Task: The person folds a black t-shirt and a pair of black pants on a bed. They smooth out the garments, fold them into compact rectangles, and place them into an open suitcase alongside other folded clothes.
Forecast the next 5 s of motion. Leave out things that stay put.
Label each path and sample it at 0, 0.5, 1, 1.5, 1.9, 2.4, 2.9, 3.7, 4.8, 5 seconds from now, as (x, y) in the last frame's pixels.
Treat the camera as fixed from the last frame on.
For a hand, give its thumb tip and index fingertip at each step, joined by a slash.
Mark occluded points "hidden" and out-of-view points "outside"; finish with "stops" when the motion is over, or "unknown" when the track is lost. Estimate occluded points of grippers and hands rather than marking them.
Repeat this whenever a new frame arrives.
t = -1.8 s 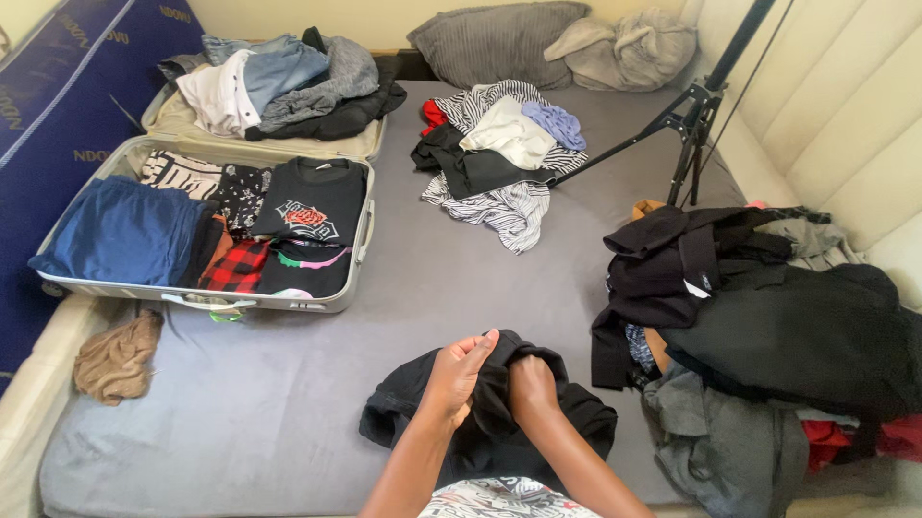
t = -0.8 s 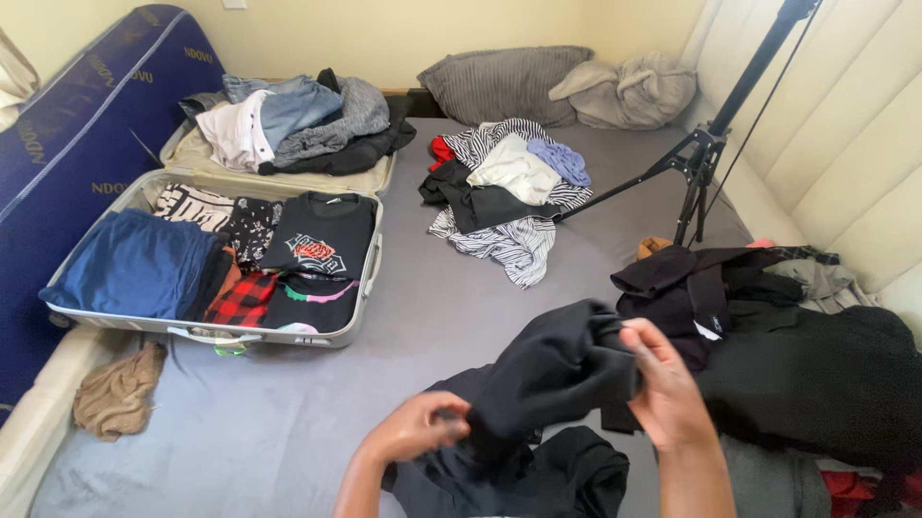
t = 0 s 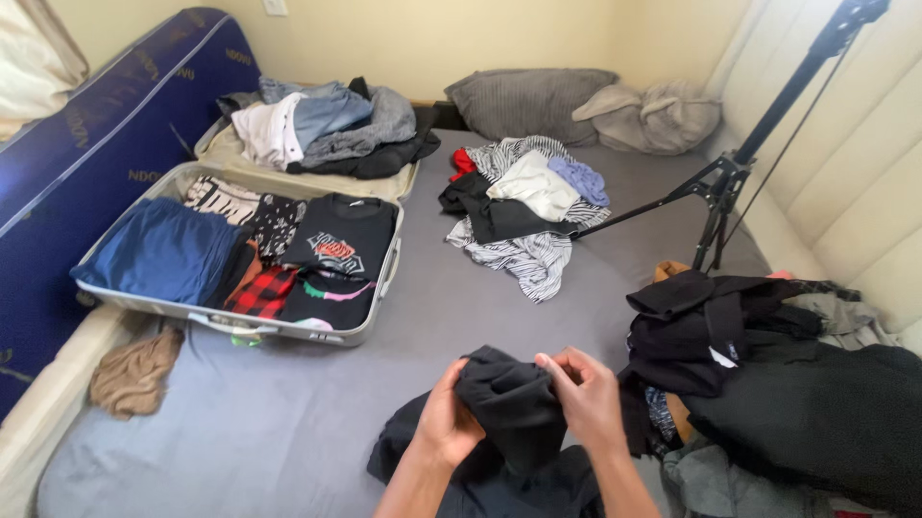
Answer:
black pants: (504, 439) (498, 447) (450, 428) (484, 420) (524, 446) (536, 453) (536, 455) (498, 444) (487, 456) (484, 453)
left hand: (463, 358)/(485, 361) (487, 359)/(503, 361) (543, 413)/(537, 405) (587, 484)/(573, 467) (494, 425)/(496, 376) (523, 475)/(496, 446) (466, 399)/(471, 387) (460, 393)/(442, 367) (483, 373)/(508, 383) (455, 363)/(481, 371)
right hand: (545, 357)/(552, 372) (526, 403)/(516, 391) (527, 397)/(515, 399) (545, 426)/(529, 426) (589, 443)/(571, 438) (574, 449)/(555, 441) (601, 436)/(580, 425) (623, 366)/(618, 375) (524, 393)/(514, 396) (562, 388)/(539, 385)

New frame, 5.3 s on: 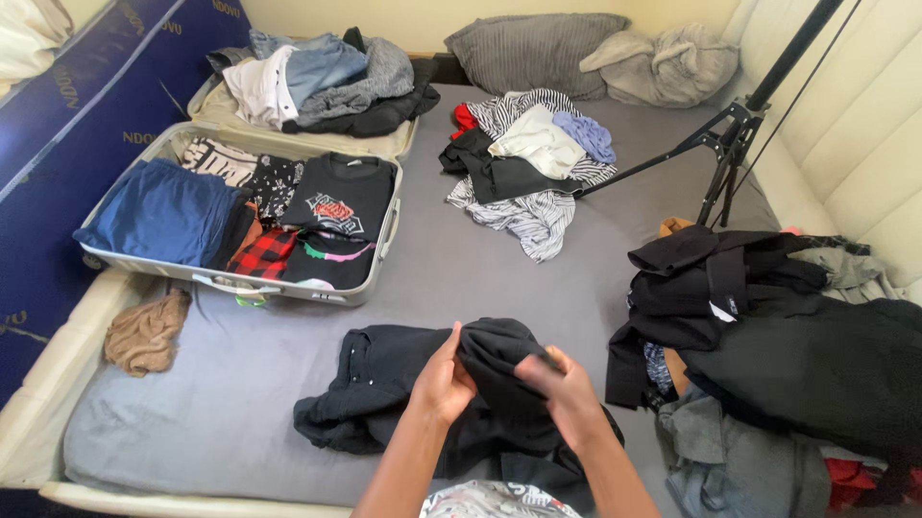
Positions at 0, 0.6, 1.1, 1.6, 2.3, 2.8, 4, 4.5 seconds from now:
black pants: (483, 410) (505, 413) (503, 406) (509, 417) (488, 416) (496, 402) (494, 386) (492, 379)
left hand: (457, 324)/(477, 330) (499, 368)/(485, 357) (488, 351)/(502, 356) (513, 379)/(509, 358) (521, 353)/(519, 341) (491, 341)/(511, 330) (361, 384)/(344, 386) (477, 349)/(485, 314)
right hand: (528, 357)/(523, 351) (557, 342)/(554, 348) (564, 347)/(544, 342) (559, 334)/(547, 343) (518, 357)/(533, 351) (584, 367)/(575, 356) (635, 370)/(624, 369) (501, 325)/(503, 310)

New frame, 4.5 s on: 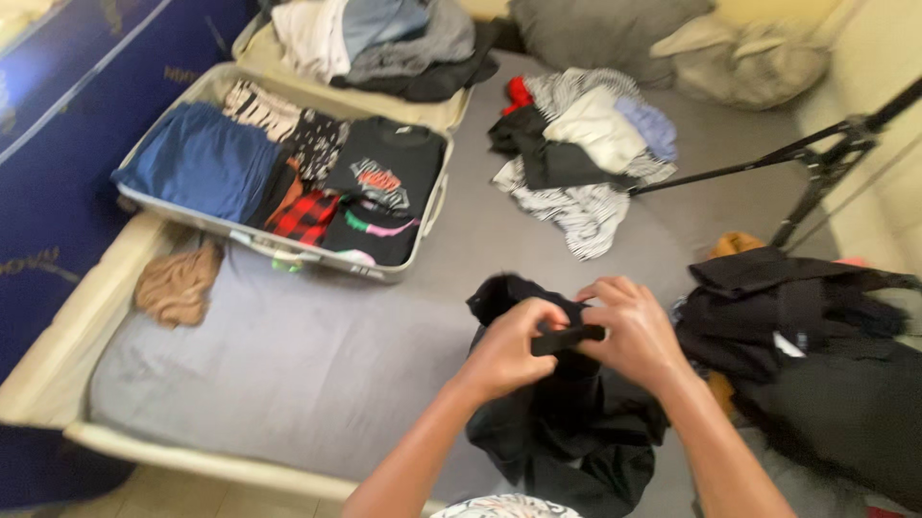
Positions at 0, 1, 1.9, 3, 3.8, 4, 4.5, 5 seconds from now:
black pants: (562, 403) (722, 112) (521, 352) (503, 313) (508, 316) (508, 313) (515, 318) (505, 311)
left hand: (550, 369)/(562, 332) outside (454, 450)/(450, 446) (469, 353)/(463, 354) (501, 364)/(494, 367) (505, 331)/(489, 344) (506, 322)/(496, 323) (506, 388)/(501, 370)
right hand: (577, 346)/(582, 331) outside (580, 488)/(578, 486) (547, 374)/(538, 364) (509, 340)/(508, 338) (509, 342)/(509, 341) (514, 380)/(513, 378) (512, 395)/(514, 377)

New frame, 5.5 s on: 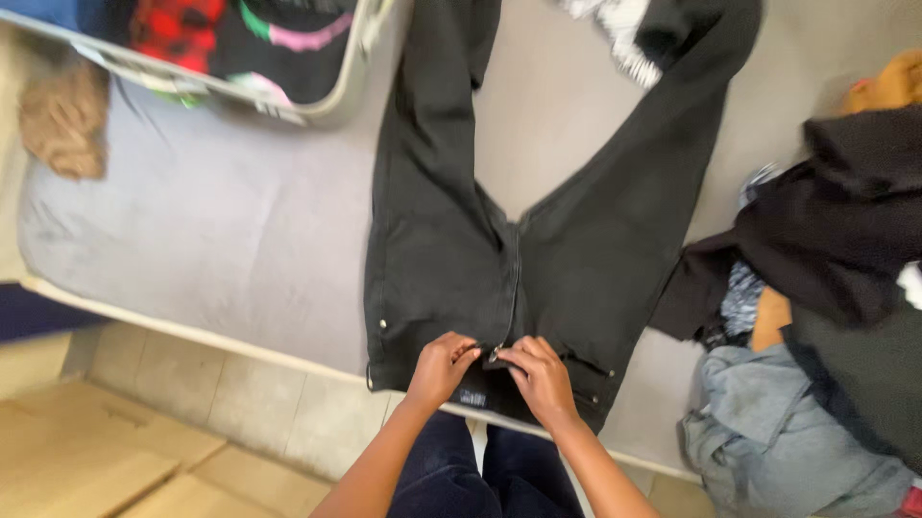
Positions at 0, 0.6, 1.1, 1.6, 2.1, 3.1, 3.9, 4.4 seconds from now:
black pants: (516, 245) (536, 471) outside outside outside outside outside (535, 486)
left hand: (477, 353)/(472, 346) outside/(521, 510) outside outside outside (309, 482)/(331, 479) unknown
right hand: (509, 371)/(503, 354) outside outside outside outside outside (446, 475)/(529, 416) outside

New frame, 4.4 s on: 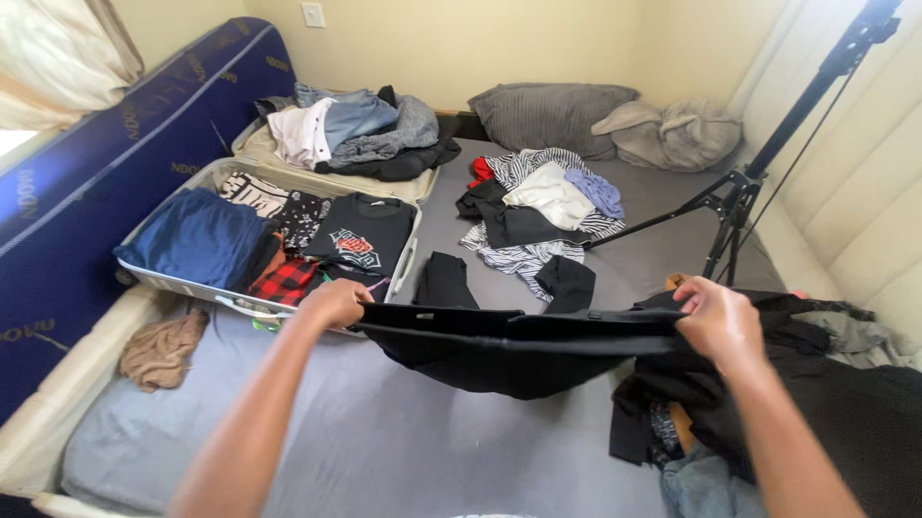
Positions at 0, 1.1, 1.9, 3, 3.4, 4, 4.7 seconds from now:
black pants: (511, 345) (574, 287) (585, 123) (582, 58) (609, 26) (568, 64) (546, 51)
left hand: (358, 312)/(368, 307) (369, 187)/(351, 193) outside outside outside outside outside
right hand: (693, 325)/(682, 301) (831, 198)/(811, 207) (886, 7)/outside outside outside outside outside

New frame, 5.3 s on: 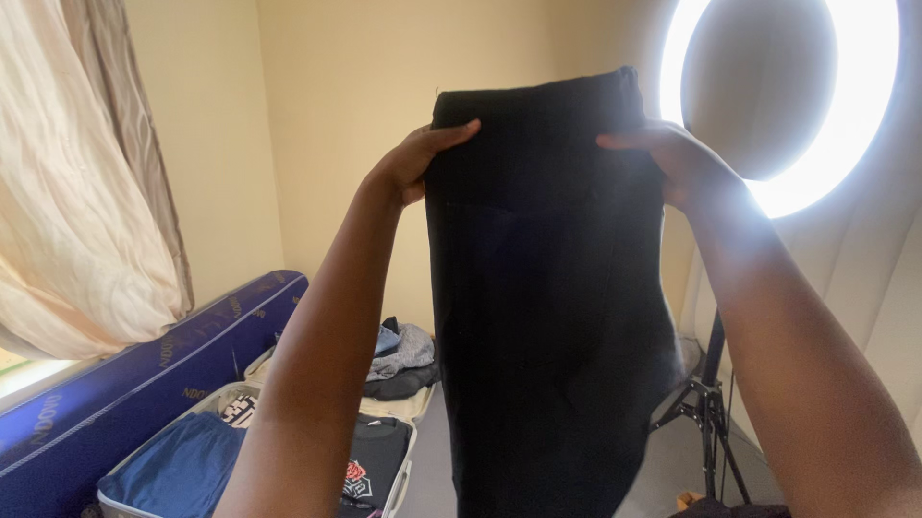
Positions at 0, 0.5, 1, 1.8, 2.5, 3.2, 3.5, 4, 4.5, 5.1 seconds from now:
black pants: (547, 324) (544, 354) (563, 353) outside outside outside outside outside outside outside
left hand: (476, 133)/(469, 139) (498, 211)/(489, 199) (463, 289)/(464, 286) outside outside outside outside outside outside outside
right hand: (610, 141)/(602, 139) (590, 203)/(597, 198) (628, 271)/(635, 258) outside outside outside outside outside outside outside

